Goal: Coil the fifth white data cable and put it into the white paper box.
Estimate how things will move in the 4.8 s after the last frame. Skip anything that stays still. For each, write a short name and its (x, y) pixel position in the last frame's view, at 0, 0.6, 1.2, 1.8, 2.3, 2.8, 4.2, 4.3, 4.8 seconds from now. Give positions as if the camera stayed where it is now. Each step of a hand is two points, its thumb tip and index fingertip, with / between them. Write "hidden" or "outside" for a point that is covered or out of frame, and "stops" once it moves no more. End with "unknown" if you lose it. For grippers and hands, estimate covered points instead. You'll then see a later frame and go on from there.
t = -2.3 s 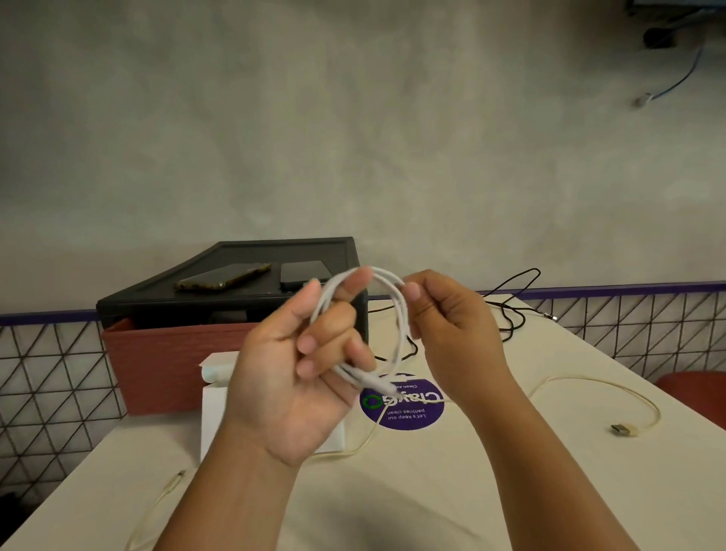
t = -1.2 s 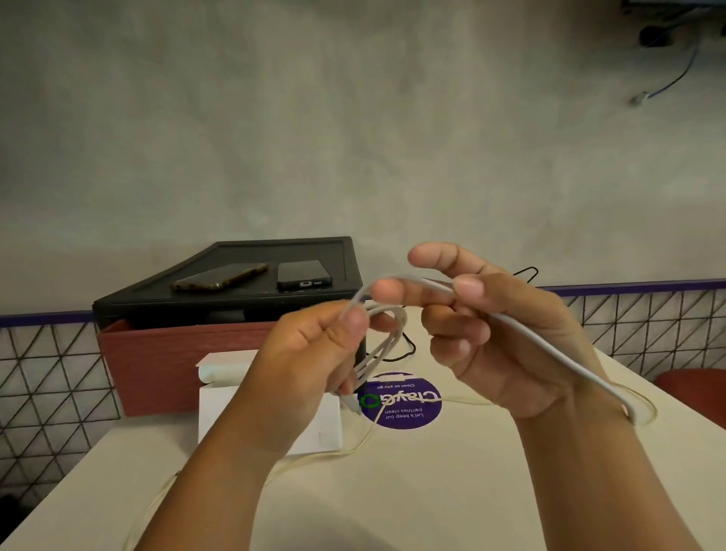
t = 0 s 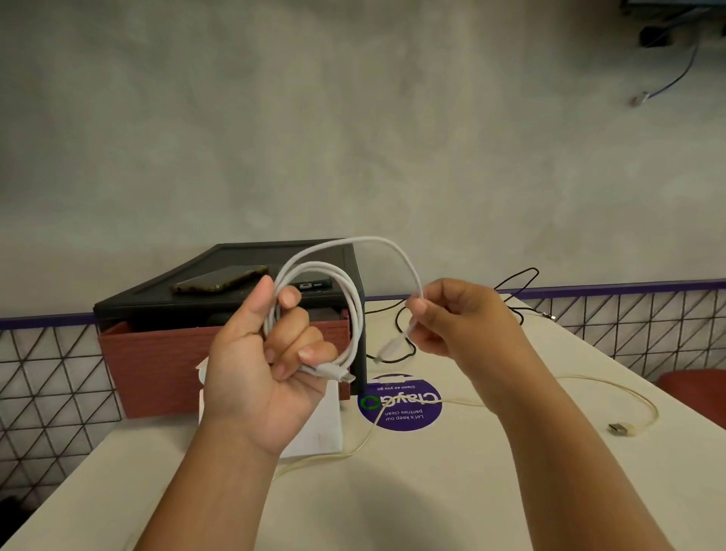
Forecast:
white data cable: (329, 304) (345, 311) (333, 314) (301, 300) (335, 279) (367, 296) (335, 281) (313, 279) (315, 284)
left hand: (274, 279)/(287, 304) (304, 285)/(316, 332) (295, 273)/(298, 327) (231, 259)/(259, 309) (277, 272)/(310, 311) (312, 287)/(351, 323) (288, 282)/(314, 342) (259, 278)/(286, 330) (242, 272)/(282, 337)
right hand: (407, 301)/(406, 314) (363, 317)/(331, 301) (349, 357)/(333, 323) (454, 322)/(430, 335) (400, 281)/(381, 268) (355, 299)/(362, 298) (320, 326)/(330, 372) (317, 335)/(335, 378) (392, 298)/(375, 312)

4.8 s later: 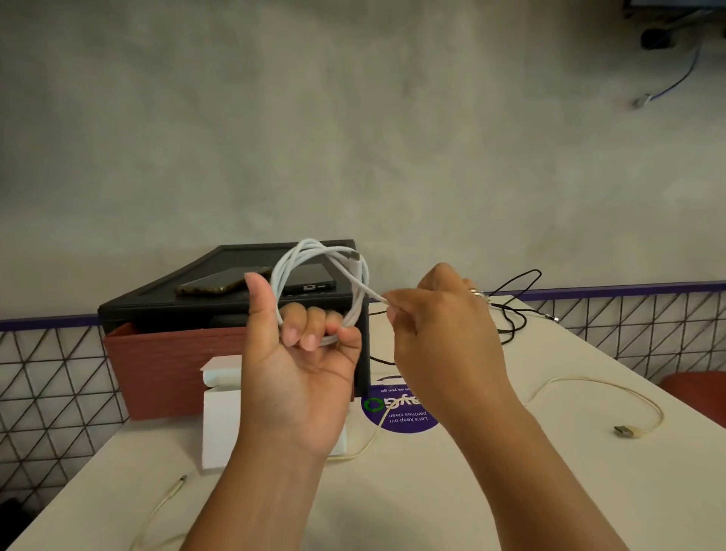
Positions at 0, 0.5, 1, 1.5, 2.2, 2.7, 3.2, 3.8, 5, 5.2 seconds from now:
white data cable: (321, 286) (360, 298) (372, 287) (376, 293) (415, 428) (428, 480) (428, 481) (416, 470) (394, 433) (400, 433)
left hand: (250, 274)/(289, 339) (320, 295)/(350, 313) (336, 293)/(361, 303) (342, 301)/(362, 306) (415, 432)/(411, 398) (427, 486)/(416, 461) (425, 481)/(411, 456) (395, 452)/(405, 453) (373, 366)/(374, 389) (380, 371)/(383, 392)
right hand: (398, 299)/(381, 314) (372, 298)/(387, 297) (403, 286)/(389, 280) (398, 306)/(396, 279) (437, 435)/(419, 414) (448, 462)/(428, 448) (440, 468)/(415, 434) (441, 442)/(430, 442) (375, 374)/(377, 370) (378, 354)/(382, 348)

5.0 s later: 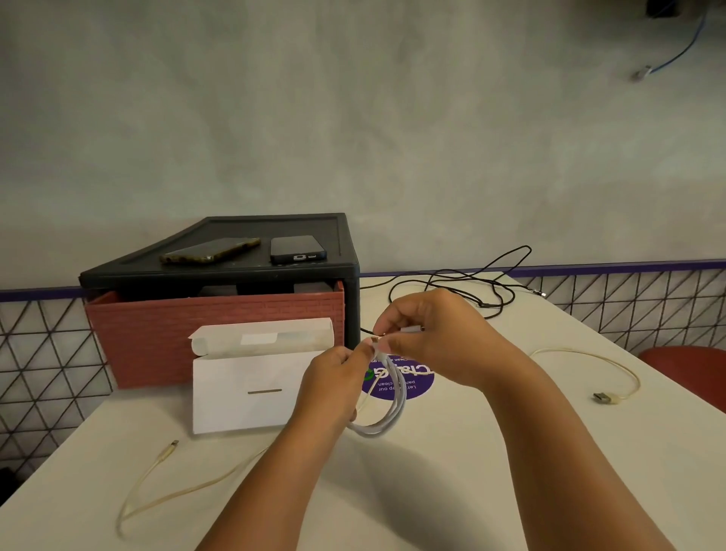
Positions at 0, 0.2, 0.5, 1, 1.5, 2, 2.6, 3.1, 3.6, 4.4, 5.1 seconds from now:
white data cable: (383, 398) (389, 398) (389, 395) (367, 377) (369, 373) (361, 360) (370, 344) (374, 321) (401, 319) (376, 363) (370, 378)
white paper box: (261, 377) (261, 377) (261, 377) (261, 377) (261, 377) (261, 377) (261, 377) (261, 377) (261, 377) (267, 389) (295, 358)
left hand: (363, 335)/(364, 357) (370, 339)/(372, 360) (366, 349)/(374, 365) (341, 336)/(357, 355) (343, 325)/(357, 345) (345, 312)/(349, 326) (343, 304)/(356, 328) (357, 308)/(374, 325) (294, 298)/(297, 298) (229, 352)/(190, 336) (252, 296)/(265, 309)
right hand: (365, 340)/(367, 337) (369, 321)/(372, 315) (372, 329)/(370, 327) (378, 316)/(380, 319) (391, 361)/(392, 353) (377, 352)/(377, 338) (377, 328)/(367, 322) (394, 284)/(381, 313) (420, 265)/(408, 294) (375, 315)/(373, 339) (371, 340)/(361, 358)

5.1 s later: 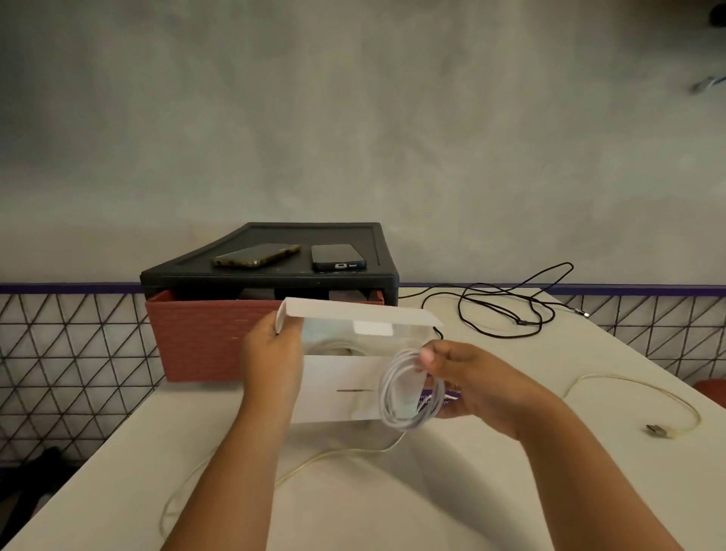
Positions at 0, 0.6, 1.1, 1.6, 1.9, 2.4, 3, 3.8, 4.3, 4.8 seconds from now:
white data cable: (410, 390) (425, 315) (398, 310) (376, 344) (374, 349) (380, 368) (380, 372) (356, 358) stops
white paper box: (349, 366) (365, 338) (357, 340) (365, 360) (369, 356) (367, 376) (367, 380) (332, 371) (335, 378) (332, 380)
left hand: (299, 302)/(310, 315) (293, 270)/(291, 322) (290, 272)/(294, 316) (319, 277)/(311, 319) (321, 277)/(307, 324) (316, 305)/(322, 337) (311, 307)/(316, 335) (263, 312)/(276, 331) (288, 335)/(273, 324) (286, 333)/(259, 315)
right hand: (413, 352)/(402, 369) (444, 285)/(426, 301) (408, 295)/(402, 289) (370, 343)/(356, 319) (381, 343)/(362, 326) (400, 356)/(389, 361) (397, 367)/(377, 364) (392, 366)/(383, 349) (380, 381)/(382, 353) (366, 394)/(366, 387)

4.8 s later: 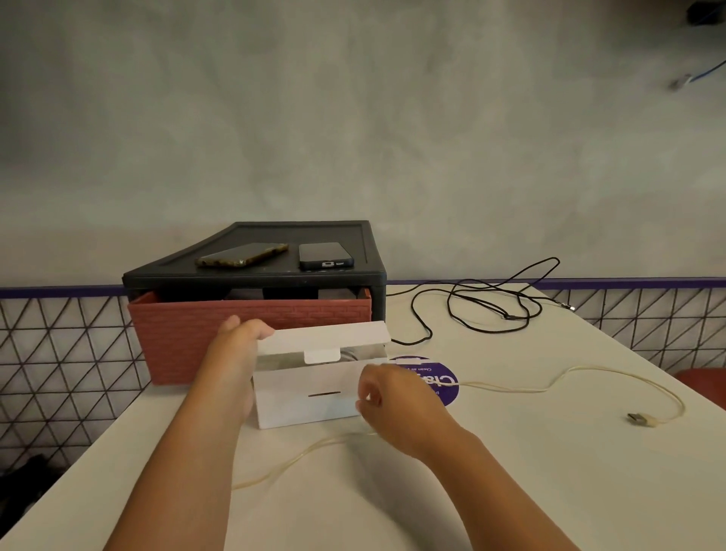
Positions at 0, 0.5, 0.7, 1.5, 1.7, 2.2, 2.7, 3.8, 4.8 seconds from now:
white paper box: (319, 378) (339, 381) stops
cream data cable: (377, 429) (369, 400) (398, 338) (420, 327) (413, 310) (406, 274) (358, 300) (374, 301) (385, 314)
left hand: (273, 333)/(246, 315) (314, 285)/(321, 263) (388, 310)/(403, 306) (392, 302)/(401, 338) (390, 298)/(401, 334) (335, 260)/(331, 309) (312, 250)/(344, 245) (379, 296)/(406, 284) (358, 256)/(414, 277)
right hand: (354, 392)/(354, 384) (362, 397)/(363, 408) (378, 330)/(381, 347) (415, 319)/(411, 322) (405, 310)/(415, 340) (446, 287)/(458, 315) (355, 360)/(373, 381) (363, 349)/(371, 366) (408, 285)/(403, 310)

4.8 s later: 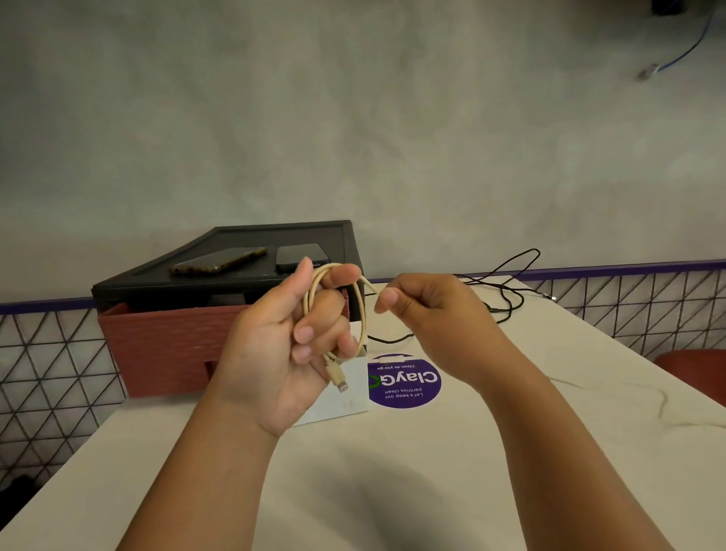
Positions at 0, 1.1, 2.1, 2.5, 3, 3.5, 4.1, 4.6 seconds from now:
cream data cable: (337, 316) (323, 298) (351, 344) (355, 339) (321, 297) (323, 305) (313, 299) (361, 325)
left hand: (318, 258)/(371, 277) (340, 290)/(361, 277) (355, 291)/(367, 345) (356, 293)/(376, 338) (306, 253)/(353, 257) (328, 276)/(342, 245) (332, 292)/(362, 294) (353, 286)/(366, 340)
right hand: (376, 284)/(372, 310) (332, 351)/(343, 365) (347, 301)/(356, 313) (356, 290)/(366, 310) (379, 278)/(362, 301) (325, 356)/(305, 351) (326, 341)/(334, 352) (351, 292)/(361, 305)

